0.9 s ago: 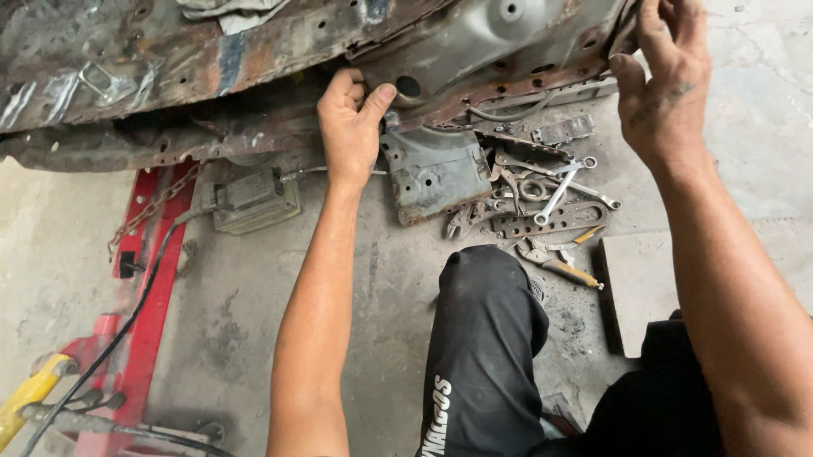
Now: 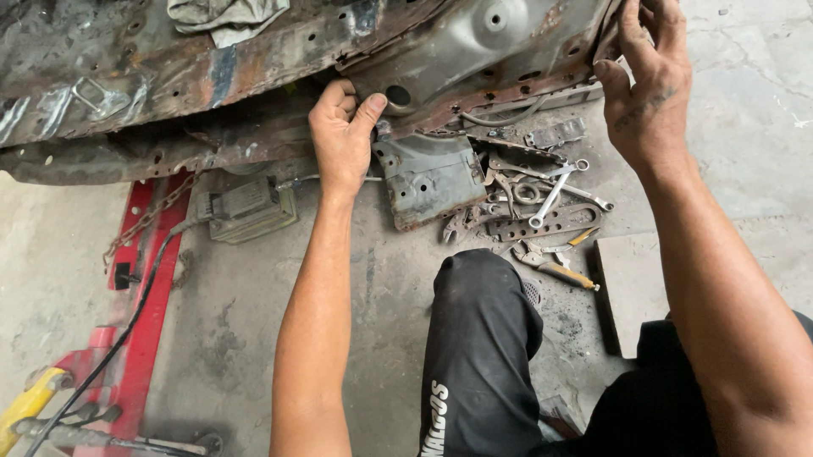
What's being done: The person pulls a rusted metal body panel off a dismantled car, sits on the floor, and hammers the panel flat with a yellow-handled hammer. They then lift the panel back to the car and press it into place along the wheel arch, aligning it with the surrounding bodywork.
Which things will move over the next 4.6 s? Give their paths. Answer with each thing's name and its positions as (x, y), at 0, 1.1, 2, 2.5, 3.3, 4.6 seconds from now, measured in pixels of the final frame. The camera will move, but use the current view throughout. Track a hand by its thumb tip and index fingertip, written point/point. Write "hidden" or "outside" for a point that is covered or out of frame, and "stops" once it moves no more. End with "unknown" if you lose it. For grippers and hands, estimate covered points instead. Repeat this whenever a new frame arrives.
left hand: (381, 95)/(371, 91) (383, 94)/(374, 91) (370, 90)/(374, 87) (392, 100)/(377, 94) (392, 100)/(376, 97) (409, 90)/(373, 82)

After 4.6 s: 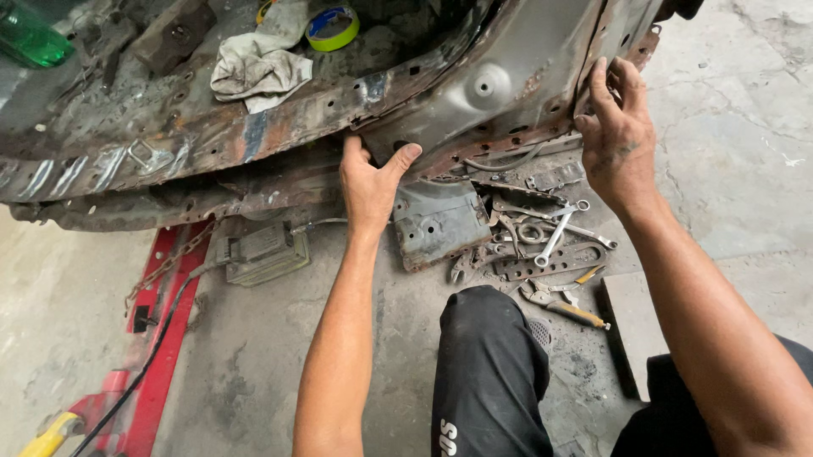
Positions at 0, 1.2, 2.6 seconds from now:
rusted gray metal body panel: (500, 86) (501, 90) (474, 96)
left hand: (415, 147)/(383, 140) (527, 163)/(490, 94) (410, 117)/(398, 84)
right hand: (590, 121)/(598, 63) (578, 123)/(590, 66) (564, 138)/(578, 77)

